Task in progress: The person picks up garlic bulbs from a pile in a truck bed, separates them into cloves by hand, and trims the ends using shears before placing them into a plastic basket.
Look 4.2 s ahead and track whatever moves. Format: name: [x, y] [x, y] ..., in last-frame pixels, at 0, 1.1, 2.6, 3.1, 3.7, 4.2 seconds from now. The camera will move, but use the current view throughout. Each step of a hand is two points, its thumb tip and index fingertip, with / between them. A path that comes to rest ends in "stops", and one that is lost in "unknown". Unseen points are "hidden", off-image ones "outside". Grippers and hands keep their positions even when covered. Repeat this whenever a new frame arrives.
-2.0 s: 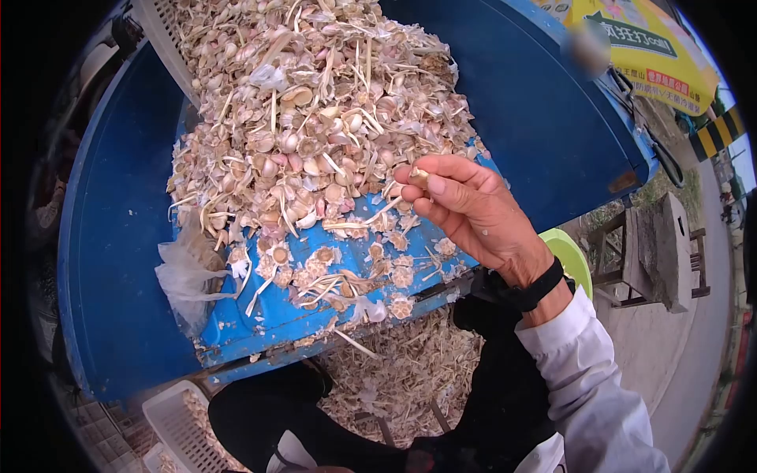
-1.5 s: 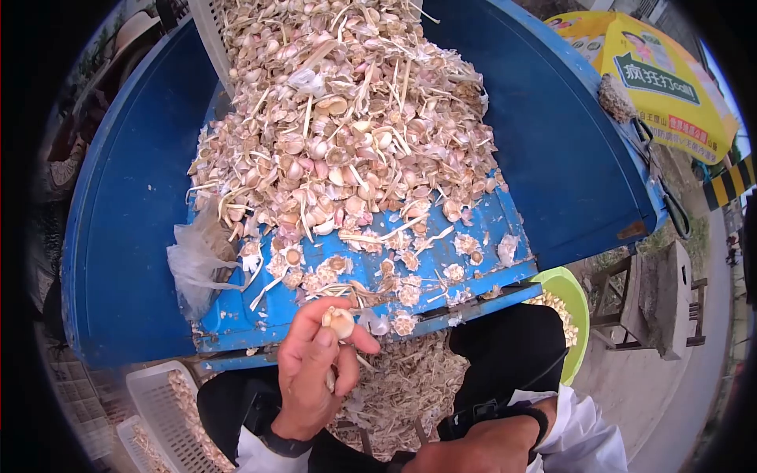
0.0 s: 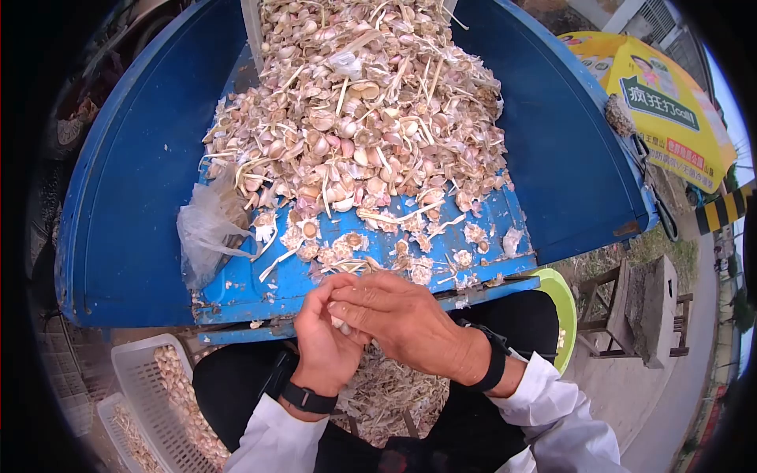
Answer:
black-handled metal shears: [648, 187] [648, 187] [648, 187] [648, 187] [672, 312] [393, 327]
handful of garlic cloves: [342, 322] [386, 291] [359, 272] [370, 290] [360, 297] [345, 326]
left hand: [324, 280]/[348, 276] [411, 278]/[411, 268] [337, 246]/[356, 236] [364, 263]/[374, 244] [350, 271]/[368, 259] [337, 312]/[366, 291]
right hand: [357, 322]/[333, 298] [409, 251]/[408, 259] [372, 261]/[365, 244] [655, 217]/[658, 190] [654, 372]/[649, 338] [367, 365]/[370, 336]

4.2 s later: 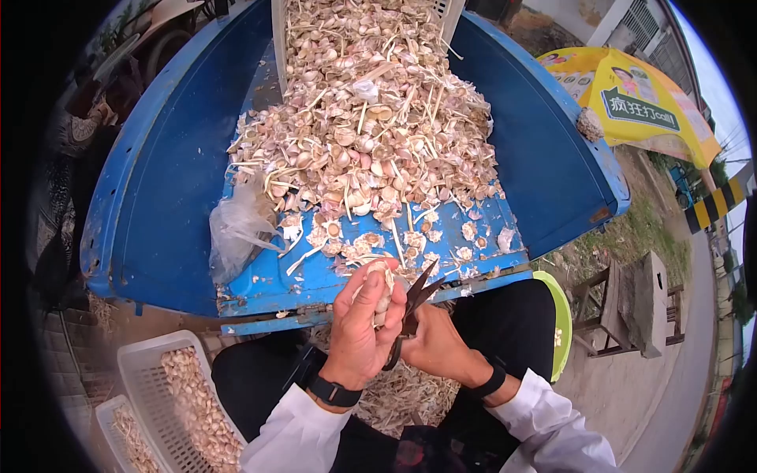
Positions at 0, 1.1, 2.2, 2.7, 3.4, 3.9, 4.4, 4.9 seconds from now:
black-handled metal shears: [410, 307] [384, 297] [417, 248] [453, 224] [453, 229] [423, 247] [418, 274] [376, 223]
handful of garlic cloves: [381, 290] [324, 281] hidden hidden hidden hidden hidden hidden
handful of garlic cloves: hidden hidden hidden hidden hidden [362, 221] [366, 243] [323, 273]
left hand: [376, 275]/[396, 262] [319, 267]/[327, 252] [193, 422]/[187, 415] [307, 163]/[307, 151] [341, 211]/[332, 201] [370, 224]/[363, 208] [373, 247]/[368, 229] [312, 240]/[325, 250]
right hand: [390, 339]/[393, 313] [376, 328]/[412, 303] [398, 276]/[415, 281] [430, 246]/[441, 253] [432, 255]/[442, 257] [424, 271]/[451, 260] [413, 289]/[441, 293] [383, 242]/[394, 232]

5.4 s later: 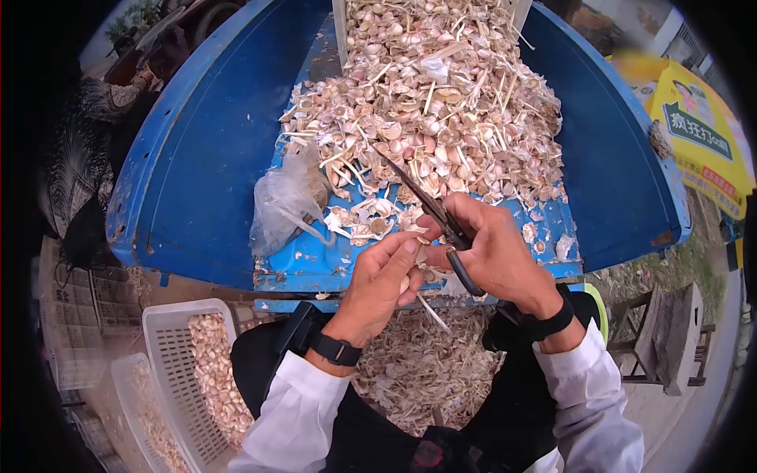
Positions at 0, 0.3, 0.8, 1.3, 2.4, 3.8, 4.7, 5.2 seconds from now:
black-handled metal shears: [442, 219] [457, 265] [450, 264] [440, 186] [465, 206] [432, 246] [493, 207] [445, 287]
handful of garlic cloves: [409, 267] [401, 270] [387, 253] [378, 269] [202, 299] hidden hidden hidden
handful of garlic cloves: hidden hidden hidden hidden hidden hidden [425, 279] [389, 270]
left hand: [414, 242]/[428, 241] [399, 245]/[414, 241] [383, 243]/[396, 233] [365, 230]/[385, 232] [191, 290]/[199, 269] [429, 296]/[435, 282] [414, 276]/[427, 269] [378, 265]/[390, 258]
right hand: [433, 253]/[455, 237] [447, 300]/[486, 274] [436, 295]/[474, 313] [433, 205]/[447, 205] [446, 244]/[458, 244] [459, 275]/[467, 260] [452, 262]/[462, 247] [443, 317]/[476, 286]

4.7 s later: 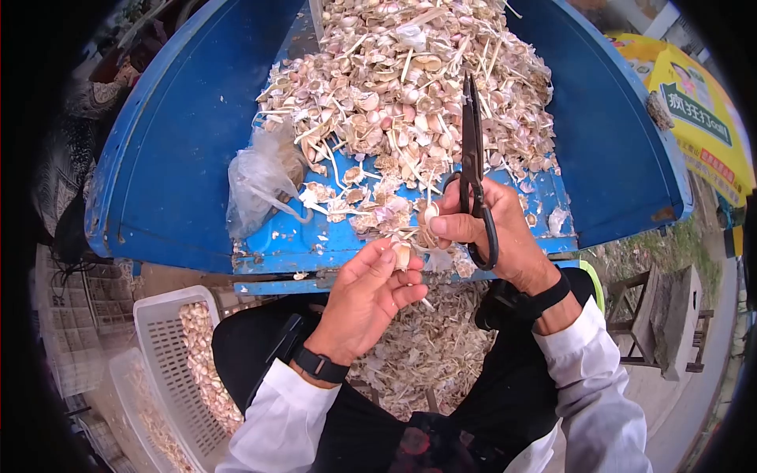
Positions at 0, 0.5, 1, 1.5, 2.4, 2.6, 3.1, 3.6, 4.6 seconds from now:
black-handled metal shears: [472, 171] [422, 262] [434, 202] [433, 144] [421, 239] [423, 147] [402, 165] [441, 171] [460, 218]
handful of garlic cloves: [401, 254] [362, 245] [348, 252] [354, 256] [364, 262] [359, 255] [346, 233] [368, 226] [440, 241]
left hand: [388, 251]/[404, 242] [348, 240]/[363, 232] [335, 238]/[354, 243] [361, 218]/[370, 214] [383, 261]/[384, 243] [366, 251]/[370, 248] [360, 211]/[374, 225] [394, 206]/[387, 200] [454, 252]/[461, 248]
right hand: [427, 233]/[439, 217] [422, 295]/[458, 261] [420, 244]/[447, 240] [413, 196]/[425, 187] [417, 266]/[449, 260] [417, 176]/[430, 169] [409, 189]/[421, 188] [441, 195]/[457, 189] [452, 239]/[465, 229]

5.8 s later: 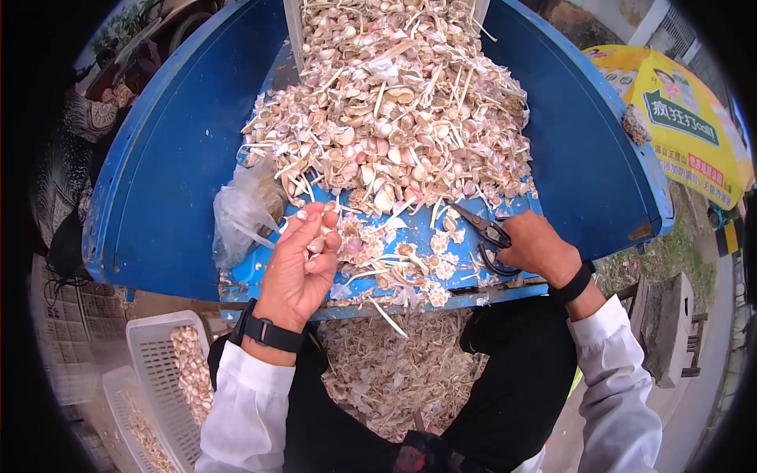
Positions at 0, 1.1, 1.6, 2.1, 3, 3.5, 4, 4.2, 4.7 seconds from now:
handful of garlic cloves: [316, 238] [369, 322] hidden hidden [315, 286] hidden hidden hidden hidden
left hand: [310, 206]/[320, 207] [385, 330]/[404, 328] unknown
right hand: [512, 246]/[514, 241] [415, 211]/[408, 192] unknown

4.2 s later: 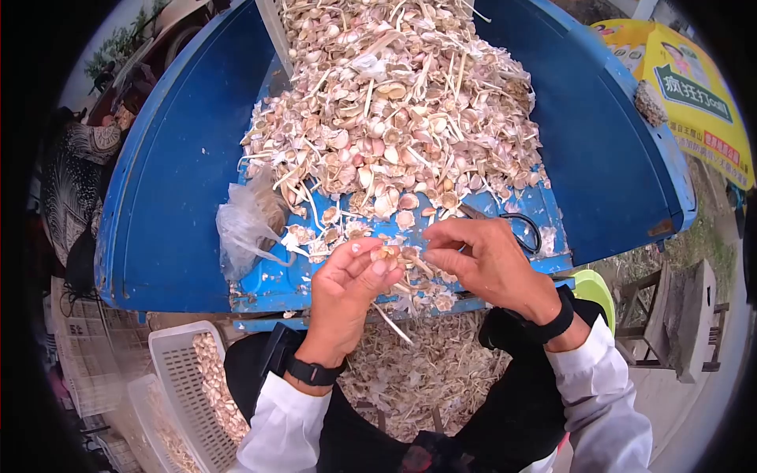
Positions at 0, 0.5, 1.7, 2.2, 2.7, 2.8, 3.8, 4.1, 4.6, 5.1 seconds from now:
black-handled metal shears: [504, 222] [488, 226] [466, 245] [523, 198] [453, 234] [448, 233] [399, 186] [422, 169] [412, 196] [389, 189]
small garlic clove: [384, 255] hidden [360, 255] hidden hidden hidden hidden hidden hidden hidden
handful of garlic cloves: hidden hidden hidden hidden [380, 197] [374, 198] [373, 246] [369, 231] [369, 253] [368, 249]
left hand: [384, 261]/[382, 241] [415, 431]/[418, 411] [345, 241]/[355, 238] [397, 214]/[398, 188] [388, 191]/[385, 186] [388, 198]/[385, 192] [361, 218]/[370, 215] [389, 217]/[391, 205] [361, 227]/[373, 228] [359, 221]/[371, 222]
right hand: [429, 257]/[426, 242] [517, 249]/[517, 236] [447, 286]/[474, 280] [499, 237]/[522, 248] [451, 265]/[482, 251] [449, 267]/[479, 253] [420, 205]/[427, 195] [406, 205]/[418, 200] [430, 207]/[438, 200] [405, 206]/[412, 195]

